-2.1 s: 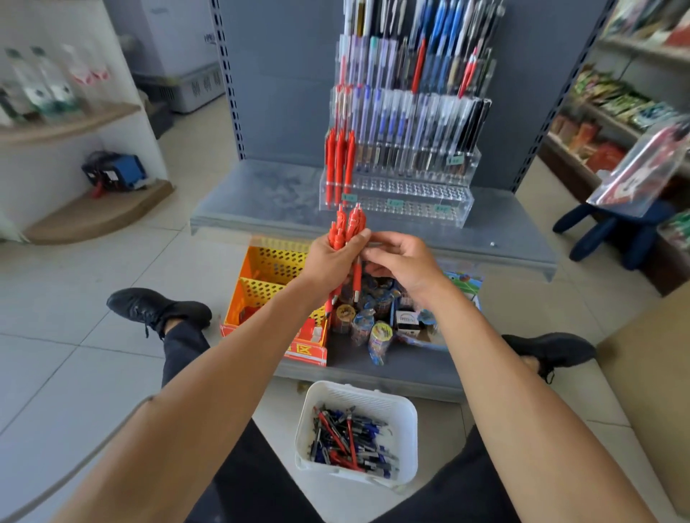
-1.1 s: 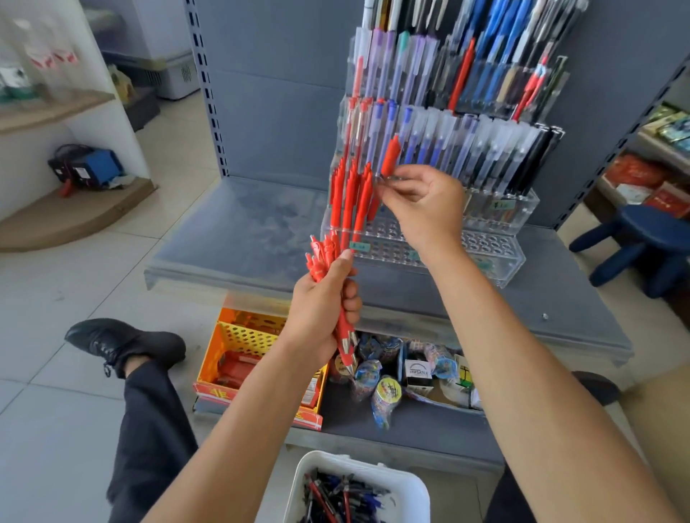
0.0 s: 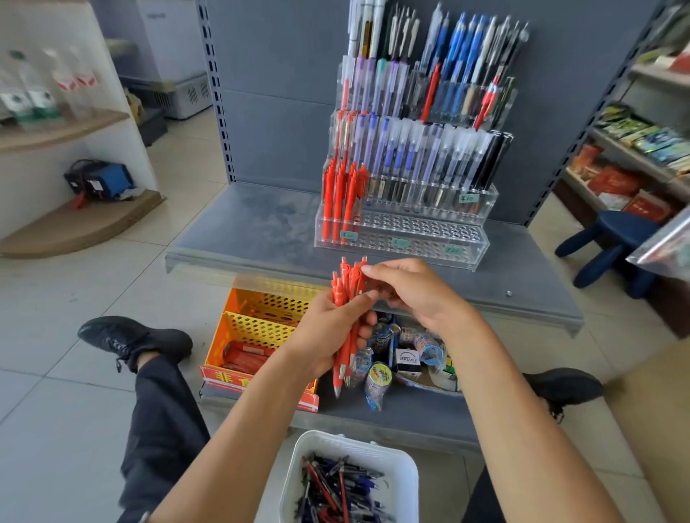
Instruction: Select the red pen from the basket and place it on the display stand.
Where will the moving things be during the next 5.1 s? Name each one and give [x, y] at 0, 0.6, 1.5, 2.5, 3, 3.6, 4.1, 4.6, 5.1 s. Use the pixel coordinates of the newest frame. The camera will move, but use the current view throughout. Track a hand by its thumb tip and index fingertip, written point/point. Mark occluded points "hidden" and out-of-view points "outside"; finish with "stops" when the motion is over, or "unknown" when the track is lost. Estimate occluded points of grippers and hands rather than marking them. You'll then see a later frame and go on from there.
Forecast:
red pen with clear barrel: [357, 307] [354, 279] [365, 183] [363, 193] [363, 193] [363, 193] hidden hidden hidden
red pen with clear barrel: hidden hidden [330, 298] [356, 296] [380, 280] [381, 189] [367, 180] [361, 201] [361, 201]
red pen with clear barrel: hidden hidden hidden hidden hidden [350, 293] [344, 286] [349, 291] [384, 268]
red pen with clear barrel: [341, 329] [330, 317] [326, 317] [347, 317] [361, 325] [346, 323] [341, 314] [348, 318] [375, 332]
left hand: [377, 292]/[383, 300] [353, 265]/[367, 278] [345, 269]/[347, 285] [376, 273]/[379, 285] [396, 276]/[386, 294] [363, 272]/[364, 292] [354, 266]/[357, 285] [360, 268]/[369, 286] [398, 283]/[411, 295]
right hand: [360, 267]/[358, 283] [353, 252]/[350, 256] [366, 175]/[370, 160] [349, 260]/[355, 268] [377, 238]/[384, 249] [385, 175]/[395, 170] [371, 166]/[380, 162] [357, 222]/[366, 229] [378, 243]/[379, 244]

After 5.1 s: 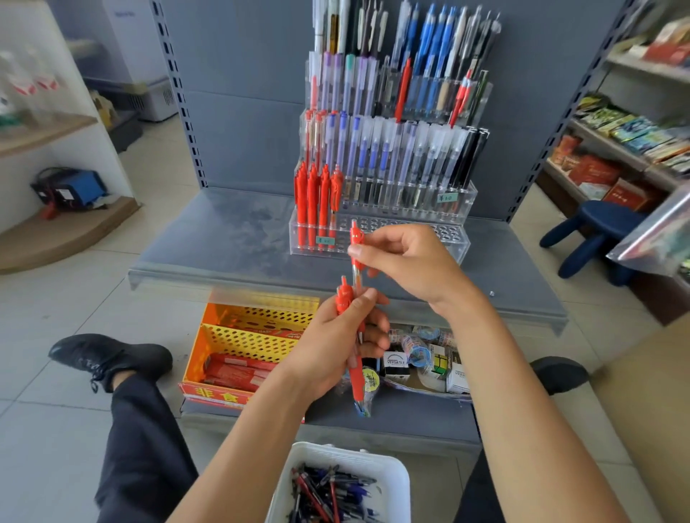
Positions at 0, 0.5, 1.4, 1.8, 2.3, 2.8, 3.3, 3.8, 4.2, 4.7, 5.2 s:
red pen with clear barrel: [357, 278] [363, 174] [347, 198] [347, 198] [347, 198] [347, 198] hidden hidden hidden hidden hidden
red pen with clear barrel: hidden hidden [326, 326] [329, 337] [351, 298] [369, 201] [345, 199] [346, 199] [346, 199] [346, 199] hidden
red pen with clear barrel: [351, 345] [329, 332] [323, 333] [324, 346] [336, 357] [325, 344] [318, 340] [312, 314] [329, 295] [359, 182] [350, 205]
left hand: [374, 292]/[388, 304] [344, 279]/[358, 288] [341, 286]/[352, 293] [347, 298]/[360, 309] [366, 306]/[386, 309] [346, 293]/[361, 294] [340, 295]/[350, 297] [304, 266]/[324, 265] [334, 268]/[326, 261] [317, 281]/[326, 277] [312, 286]/[321, 284]
right hand: [350, 251]/[352, 252] [363, 166]/[368, 160] [345, 199]/[344, 191] [324, 282]/[324, 290] [352, 267]/[357, 259] [375, 194]/[389, 179] [347, 194]/[353, 182] [324, 281]/[327, 274] [324, 311]/[324, 302] [351, 195]/[357, 182] [338, 217]/[355, 208]

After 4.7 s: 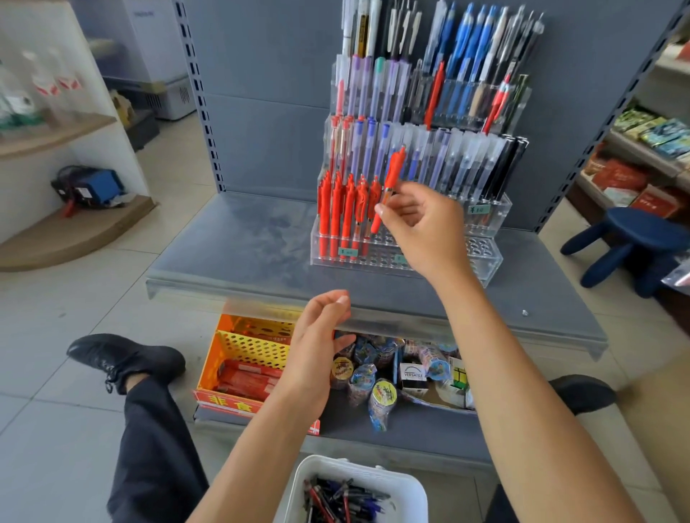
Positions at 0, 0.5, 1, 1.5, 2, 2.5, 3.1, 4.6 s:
red pen with clear barrel: [387, 192] [376, 215] [371, 219] [371, 219] [371, 219] hidden hidden hidden
left hand: [342, 298]/[351, 294] [335, 302]/[345, 300] [343, 305]/[353, 303] [348, 306]/[360, 305] [366, 362]/[372, 363] [353, 421]/[357, 429] [320, 469]/[324, 469] [324, 515]/[329, 521]
right hand: [380, 207]/[386, 193] [363, 229]/[381, 219] [360, 230]/[374, 243] [378, 254]/[377, 246] [404, 344]/[397, 339] [375, 435]/[370, 442] outside outside

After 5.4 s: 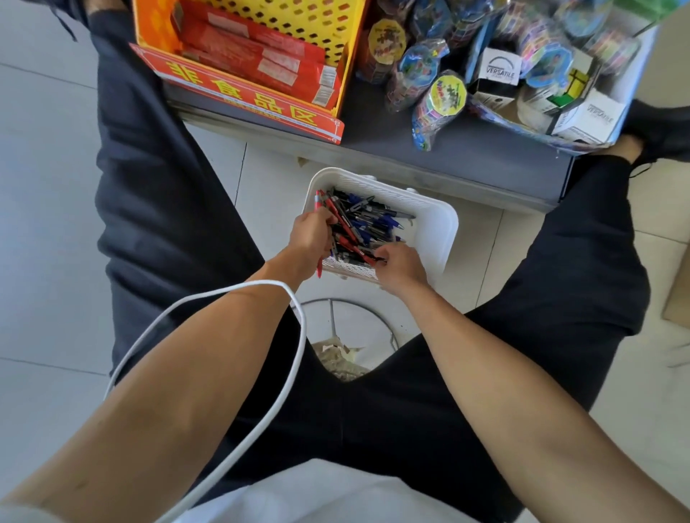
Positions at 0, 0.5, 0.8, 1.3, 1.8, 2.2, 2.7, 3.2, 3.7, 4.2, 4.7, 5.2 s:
red pen with silver clip: [319, 234] [324, 234] [321, 240] [319, 246] [320, 247] [317, 243] [317, 241] [329, 245] [360, 271] [396, 210] hidden hidden
red pen with silver clip: [354, 248] [349, 246] [345, 231] [325, 244] [325, 231] [330, 237] [337, 247] [346, 260] hidden hidden hidden hidden
red pen with silver clip: [342, 218] [342, 218] [342, 218] [342, 218] [346, 224] [350, 229] [355, 237] [349, 260] [351, 321] [465, 296] hidden hidden
left hand: [327, 223]/[328, 224] [336, 220]/[331, 228] [340, 222]/[333, 231] [335, 218]/[341, 225] [338, 228]/[332, 240] [335, 223]/[331, 238] [343, 222]/[338, 233] [369, 217]/[360, 244] [418, 237]/[386, 273] [557, 158]/[460, 206] unknown
right hand: [380, 260]/[373, 253] [363, 262]/[360, 256] [360, 258]/[357, 249] [359, 240]/[350, 237] [333, 234]/[325, 220] [330, 249]/[322, 241] [360, 246]/[344, 237] [363, 260]/[373, 234] [419, 260]/[422, 240] [503, 215]/[485, 194] unknown

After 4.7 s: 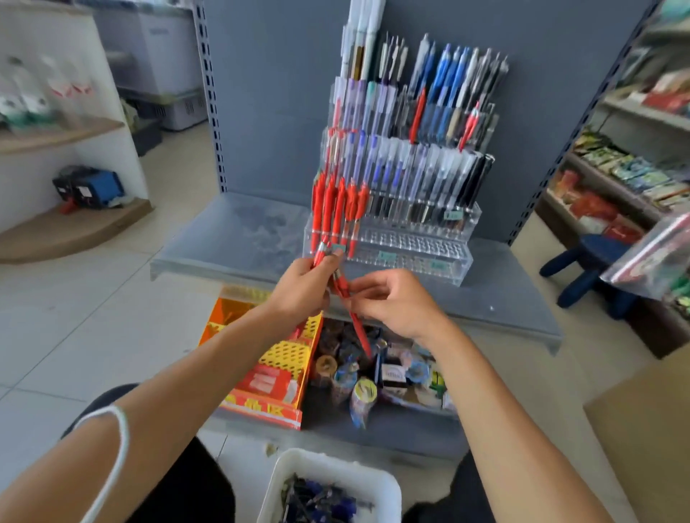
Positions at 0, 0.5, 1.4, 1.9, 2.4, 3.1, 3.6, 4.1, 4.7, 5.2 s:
red pen with silver clip: [318, 275] [308, 266] [311, 269] [312, 270] [318, 269] [319, 268] [320, 264] [337, 249] [377, 203] [368, 225]
red pen with silver clip: hidden [317, 255] [334, 251] [372, 204] [378, 193] [368, 208] [368, 208] [368, 208] hidden hidden
red pen with silver clip: [353, 315] [388, 185] [367, 201] hidden hidden hidden hidden hidden hidden hidden
left hand: [339, 248]/[331, 278] [316, 218]/[341, 249] [325, 229]/[349, 237] [316, 227]/[339, 244] [320, 231]/[339, 256] [327, 235]/[342, 254] [330, 233]/[343, 249] [348, 252]/[337, 236] [343, 249]/[342, 250] [345, 250]/[344, 253]
right hand: [343, 303]/[344, 291] [388, 184]/[395, 179] [338, 258]/[335, 243] [370, 224]/[370, 212] [376, 204]/[382, 197] [368, 220]/[371, 213] [347, 245]/[351, 243] [343, 259]/[341, 246] [370, 214]/[371, 208] [360, 222]/[369, 225]

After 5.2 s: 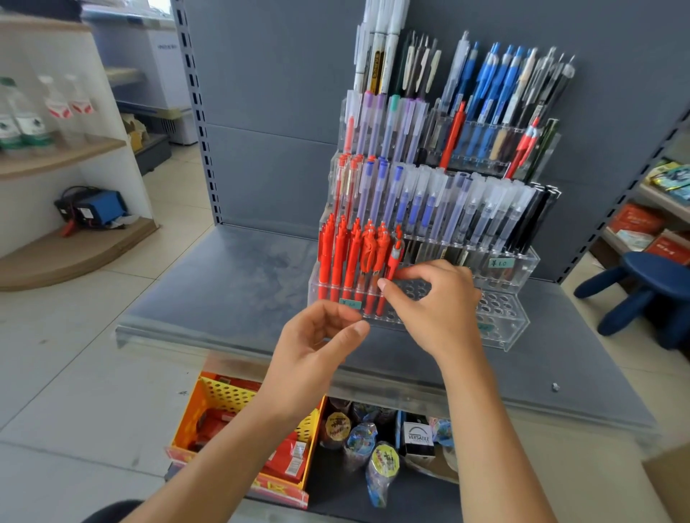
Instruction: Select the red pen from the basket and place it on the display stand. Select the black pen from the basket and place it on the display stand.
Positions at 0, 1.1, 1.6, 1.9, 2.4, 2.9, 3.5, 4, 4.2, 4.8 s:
left hand: [363, 324]/[361, 325] [369, 365]/[370, 364] [362, 442]/[366, 437] [356, 470]/[361, 459] outside outside outside outside outside outside
right hand: [381, 275]/[391, 276] [420, 327]/[437, 291] [422, 450]/[428, 404] [409, 494]/[412, 447] outside outside outside outside outside outside

